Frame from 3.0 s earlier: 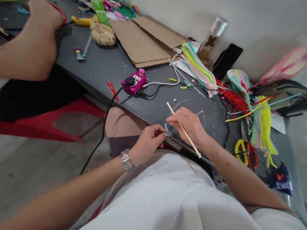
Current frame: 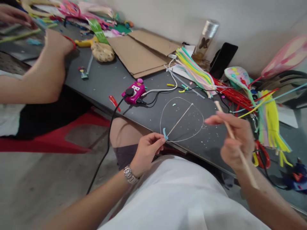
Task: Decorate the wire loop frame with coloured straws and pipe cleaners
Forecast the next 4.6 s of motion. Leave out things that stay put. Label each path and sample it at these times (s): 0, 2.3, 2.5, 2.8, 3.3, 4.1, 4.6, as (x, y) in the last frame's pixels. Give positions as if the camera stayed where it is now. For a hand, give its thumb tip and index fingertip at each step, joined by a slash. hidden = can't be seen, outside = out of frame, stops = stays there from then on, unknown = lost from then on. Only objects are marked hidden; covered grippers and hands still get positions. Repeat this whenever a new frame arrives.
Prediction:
wire loop frame with light blue pipe cleaner: (181, 119) (184, 116) (177, 117) (176, 117) (185, 117) (192, 117) (190, 117)
wooden stick: (236, 145) (222, 132) stops
scissors with red and yellow handles: (258, 148) (258, 148) (255, 141) (271, 140) (291, 143) (197, 149) (195, 150)
left hand: (168, 138)/(166, 141) (171, 139)/(167, 139) (172, 141)/(166, 138) (170, 138)/(166, 138) (172, 138)/(169, 138) stops

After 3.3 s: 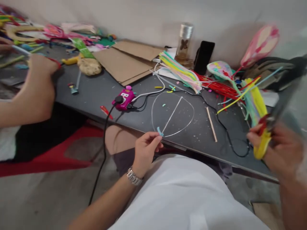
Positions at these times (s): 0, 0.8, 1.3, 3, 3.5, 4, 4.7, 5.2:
wire loop frame with light blue pipe cleaner: (173, 114) (179, 114) (178, 114) hidden (166, 119) (172, 118) (182, 121) (191, 120)
scissors with red and yellow handles: (270, 123) (187, 144) (186, 145) (187, 114) (191, 116) stops
blue hot glue gun: (291, 156) (291, 156) (291, 156) (291, 156) (294, 161) (288, 150) (194, 141) (191, 145)
right hand: (220, 136)/(221, 132) (197, 151)/(205, 150) (195, 153)/(202, 152) (196, 119)/(196, 119) (295, 157)/(294, 177) (289, 140)/(275, 145) (184, 151)/(181, 150) (180, 153)/(181, 151)

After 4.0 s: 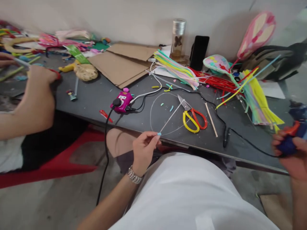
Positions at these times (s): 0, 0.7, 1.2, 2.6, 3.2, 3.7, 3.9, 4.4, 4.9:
wire loop frame with light blue pipe cleaner: (170, 116) (181, 119) (189, 116) (190, 124) (191, 127) stops
blue hot glue gun: (291, 139) (193, 137) (190, 142) (192, 149) (190, 153) stops
left hand: (160, 135)/(159, 135) (164, 137)/(164, 136) (170, 137)/(170, 139) (164, 137)/(166, 137) stops
right hand: (292, 129)/(277, 136) (184, 148)/(181, 147) (180, 151)/(181, 148) (190, 154)/(191, 151) (193, 155)/(191, 155) (193, 157)/(192, 158) stops

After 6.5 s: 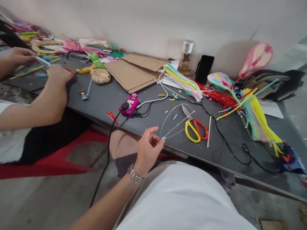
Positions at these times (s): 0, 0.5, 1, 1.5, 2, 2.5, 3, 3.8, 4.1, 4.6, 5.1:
wire loop frame with light blue pipe cleaner: (178, 121) (187, 125) (202, 120) (207, 122) (206, 121) (203, 121) (198, 122) (192, 126) (188, 125) (168, 115) (170, 117)
wooden stick: (209, 131) (209, 131) (209, 131) (209, 131) (209, 131) (209, 131) (209, 131) (209, 131) (209, 131) (212, 131) (217, 125)
left hand: (164, 139)/(158, 129) (169, 142)/(165, 128) (136, 134)/(136, 133) (146, 140)/(145, 147) (142, 134)/(138, 149) (165, 144)/(163, 135) (173, 141)/(173, 149) (179, 146)/(175, 152) (179, 146)/(175, 151) (169, 141)/(164, 142) (167, 138)/(164, 140)

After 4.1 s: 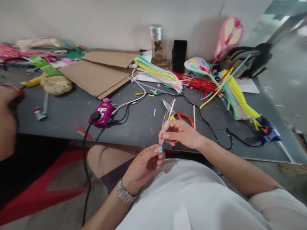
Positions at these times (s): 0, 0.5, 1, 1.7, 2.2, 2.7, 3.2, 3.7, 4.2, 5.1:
wire loop frame with light blue pipe cleaner: (167, 123) (144, 116) (148, 118) (156, 113) (159, 113) (159, 113) (159, 112) stops
wooden stick: (194, 119) (197, 122) (199, 115) (196, 163) (192, 169) (190, 171) (190, 171) (193, 164) (194, 162) (198, 153)
left hand: (163, 148)/(161, 154) (151, 146)/(147, 148) (149, 142)/(147, 145) (157, 137)/(155, 143) (159, 138)/(159, 143) stops
right hand: (162, 135)/(164, 137) (194, 115)/(196, 119) (198, 113)/(199, 114) (184, 156)/(174, 152) (183, 157)/(172, 155) (182, 156)/(171, 155) (181, 155)/(171, 154) (183, 154)/(172, 152) (184, 153)/(173, 151) (189, 149)/(179, 146)

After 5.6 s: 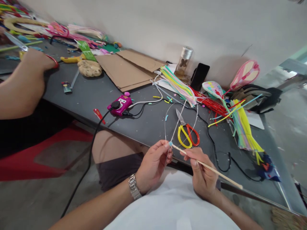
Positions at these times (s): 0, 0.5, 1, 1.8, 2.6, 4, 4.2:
wooden stick: (207, 166) (206, 166) (206, 168) (216, 168) (204, 169) (206, 166) (206, 167)
right hand: (193, 161)/(186, 155) (192, 162)/(186, 156) (190, 162)/(185, 156) (199, 162)/(193, 155) (190, 164)/(184, 156) (193, 161)/(187, 154) (192, 162)/(187, 154)

